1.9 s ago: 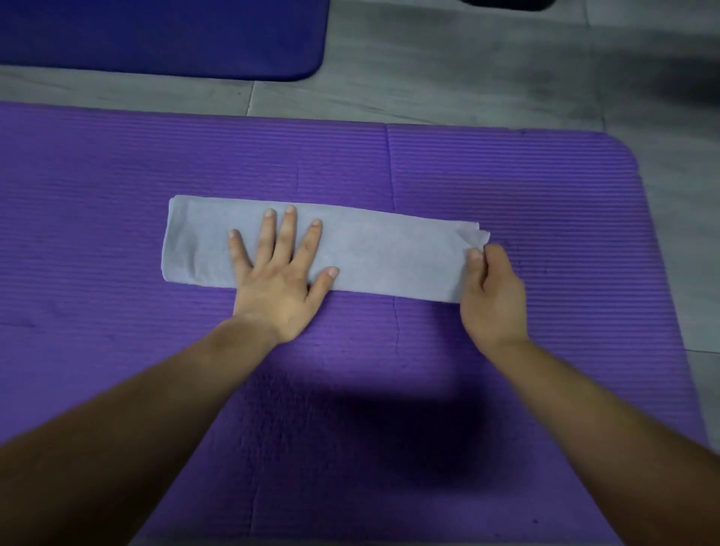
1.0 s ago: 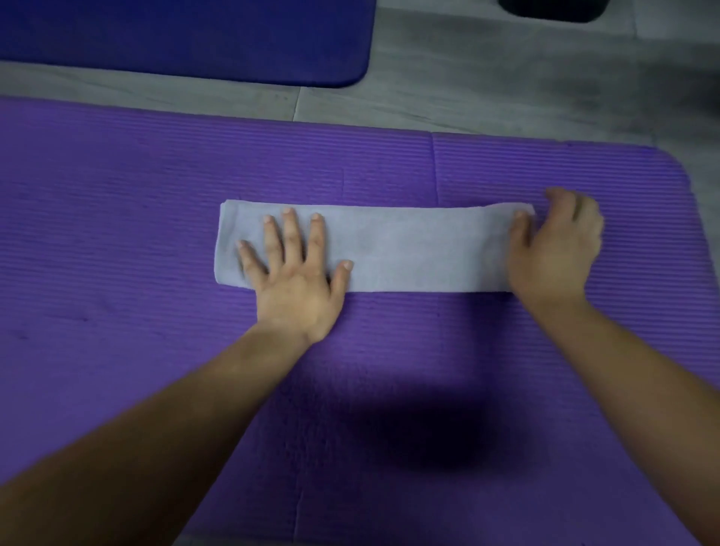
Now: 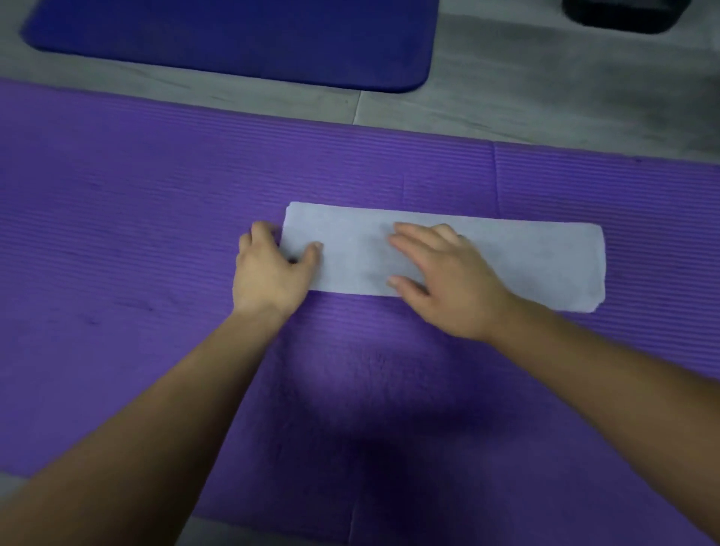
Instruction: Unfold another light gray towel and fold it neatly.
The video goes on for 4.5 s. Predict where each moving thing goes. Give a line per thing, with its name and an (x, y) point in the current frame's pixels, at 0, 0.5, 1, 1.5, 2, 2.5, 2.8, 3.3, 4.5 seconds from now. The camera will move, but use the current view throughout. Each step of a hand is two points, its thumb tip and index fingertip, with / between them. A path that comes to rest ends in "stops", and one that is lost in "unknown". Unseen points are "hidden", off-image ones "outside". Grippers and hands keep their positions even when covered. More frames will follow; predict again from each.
light gray towel: (443, 257) (449, 253) (487, 253) (493, 257) (495, 260) (491, 260) (504, 255) (574, 253) (544, 312)
left hand: (318, 245)/(278, 233) (315, 236)/(310, 250) (459, 277)/(436, 218) (443, 273)/(442, 216) (444, 267)/(437, 210) (428, 239)/(397, 244) (444, 224)/(415, 225) (565, 270)/(538, 214) (546, 268)/(483, 278)
right hand: (392, 277)/(393, 240) (366, 286)/(361, 241) (458, 227)/(474, 208) (462, 258)/(472, 214) (458, 271)/(474, 228) (458, 269)/(471, 226) (472, 254)/(471, 238) (610, 246)/(601, 248) (570, 278)/(584, 282)

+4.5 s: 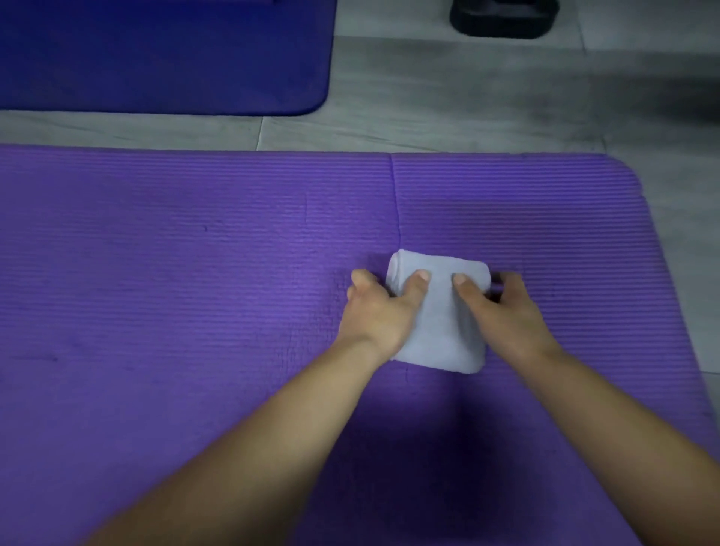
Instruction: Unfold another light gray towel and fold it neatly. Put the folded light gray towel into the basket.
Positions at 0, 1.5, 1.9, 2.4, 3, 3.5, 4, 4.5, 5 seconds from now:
light gray towel: (439, 312) hidden hidden hidden outside outside outside outside outside

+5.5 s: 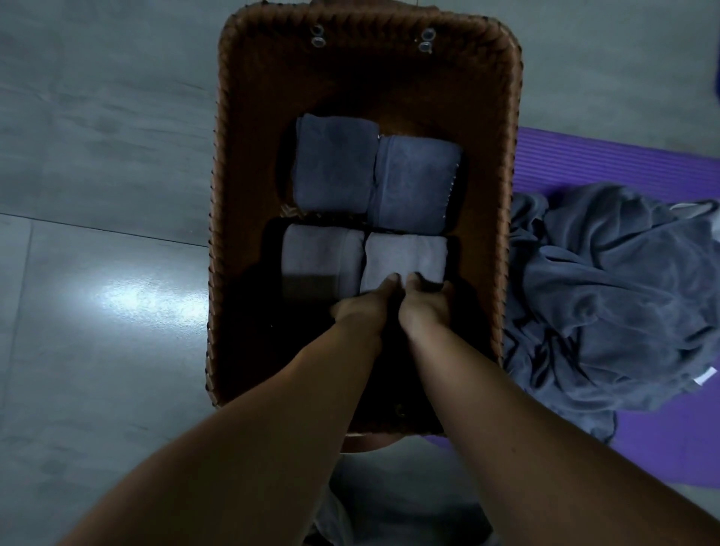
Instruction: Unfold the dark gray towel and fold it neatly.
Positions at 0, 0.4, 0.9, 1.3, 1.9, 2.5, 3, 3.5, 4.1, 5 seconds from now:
light gray towel: (405, 263) (408, 280) (408, 280) (408, 280) (408, 280) (408, 280) hidden hidden hidden hidden
dark gray towel with logo: (619, 295) (619, 295) (619, 295) (620, 317) outside outside outside outside outside outside
left hand: (403, 273)/(365, 305) (381, 270)/(362, 292) (681, 335)/(652, 327) (648, 323)/(609, 277) outside outside outside outside outside outside
right hand: (413, 269)/(438, 280) (414, 288)/(437, 277) (713, 363)/(710, 341) (673, 332)/(673, 311) outside outside outside outside outside outside

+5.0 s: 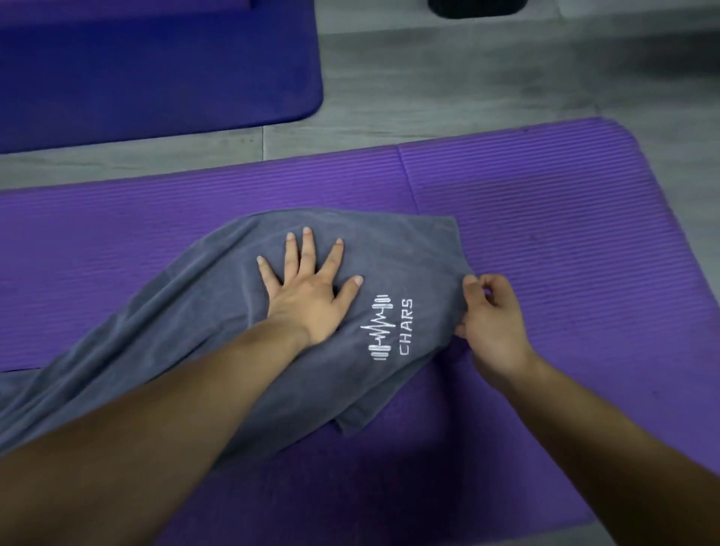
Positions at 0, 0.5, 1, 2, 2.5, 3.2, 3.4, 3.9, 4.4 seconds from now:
dark gray towel with logo: (231, 315) (268, 306) (273, 315) (285, 346) (282, 350) (224, 352) (203, 366) (180, 363) (171, 352)
left hand: (359, 274)/(338, 236) (387, 272)/(358, 236) (392, 279)/(358, 239) (344, 260)/(322, 232) (331, 249)/(305, 214) (153, 302)/(145, 296) (147, 288)/(138, 290) (126, 275)/(116, 266) (101, 260)/(77, 267)
right hand: (464, 274)/(463, 291) (479, 317)/(477, 338) (488, 361)/(504, 382) (450, 231)/(463, 231) (447, 181)/(460, 181) (185, 276)/(183, 264) (180, 261)/(178, 251) (157, 262)/(158, 249) (159, 236)/(159, 233)

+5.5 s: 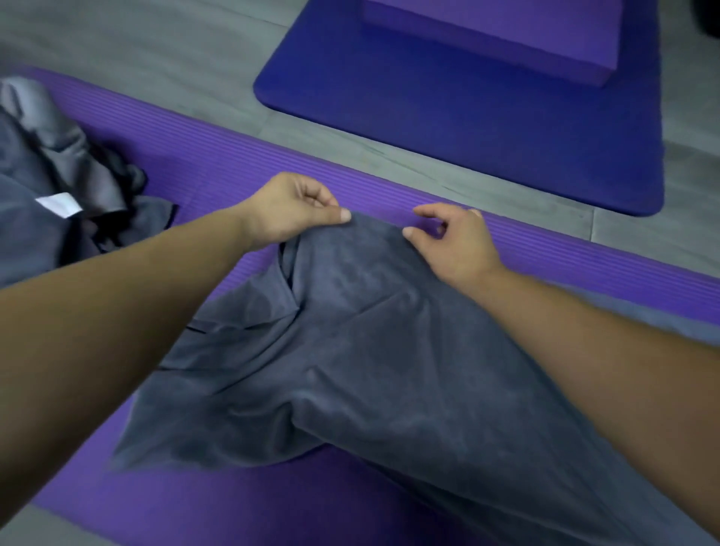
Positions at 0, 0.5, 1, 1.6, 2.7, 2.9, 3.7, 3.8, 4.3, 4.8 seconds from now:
dark gray towel with logo: (472, 394) (425, 377) (411, 365) (370, 361) (353, 361) (365, 378) (381, 389) (384, 391) (341, 365) (301, 364)
left hand: (351, 219)/(337, 220) (281, 227)/(278, 230) (244, 177)/(225, 194) (221, 220)/(222, 219) (132, 373)/(122, 400) (98, 357)/(87, 387) (105, 392)/(61, 383) (132, 386)/(100, 363) (89, 408)/(56, 410) (48, 406)/(33, 424)
right hand: (403, 228)/(411, 213) (368, 218)/(367, 223) (336, 213)/(348, 207) (233, 209)/(218, 200) (211, 295)/(218, 264) (230, 330)/(237, 281) (248, 357)/(254, 294) (248, 360)/(256, 297) (199, 202)/(211, 191) (190, 168)/(195, 164)

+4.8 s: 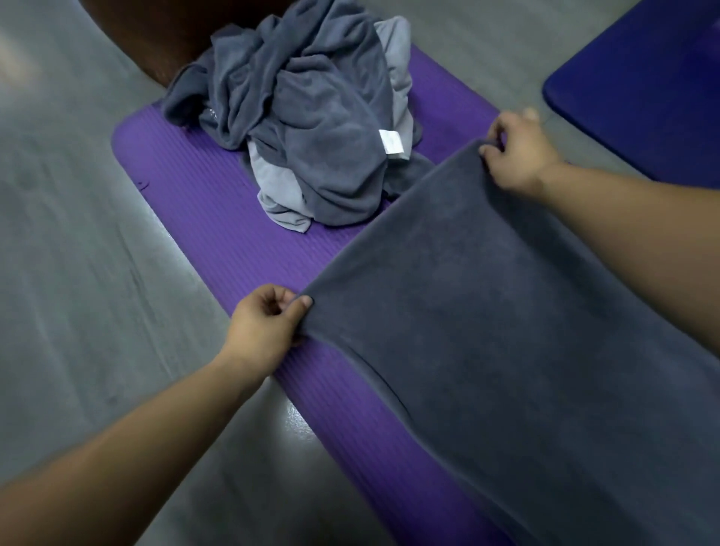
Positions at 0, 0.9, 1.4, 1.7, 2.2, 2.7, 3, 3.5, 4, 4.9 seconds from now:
dark gray towel with logo: (551, 383) outside outside outside outside outside outside outside outside outside
left hand: (307, 299)/(297, 308) outside/(718, 524) outside outside outside outside outside outside outside outside
right hand: (484, 145)/(491, 143) outside outside outside outside outside outside outside outside outside

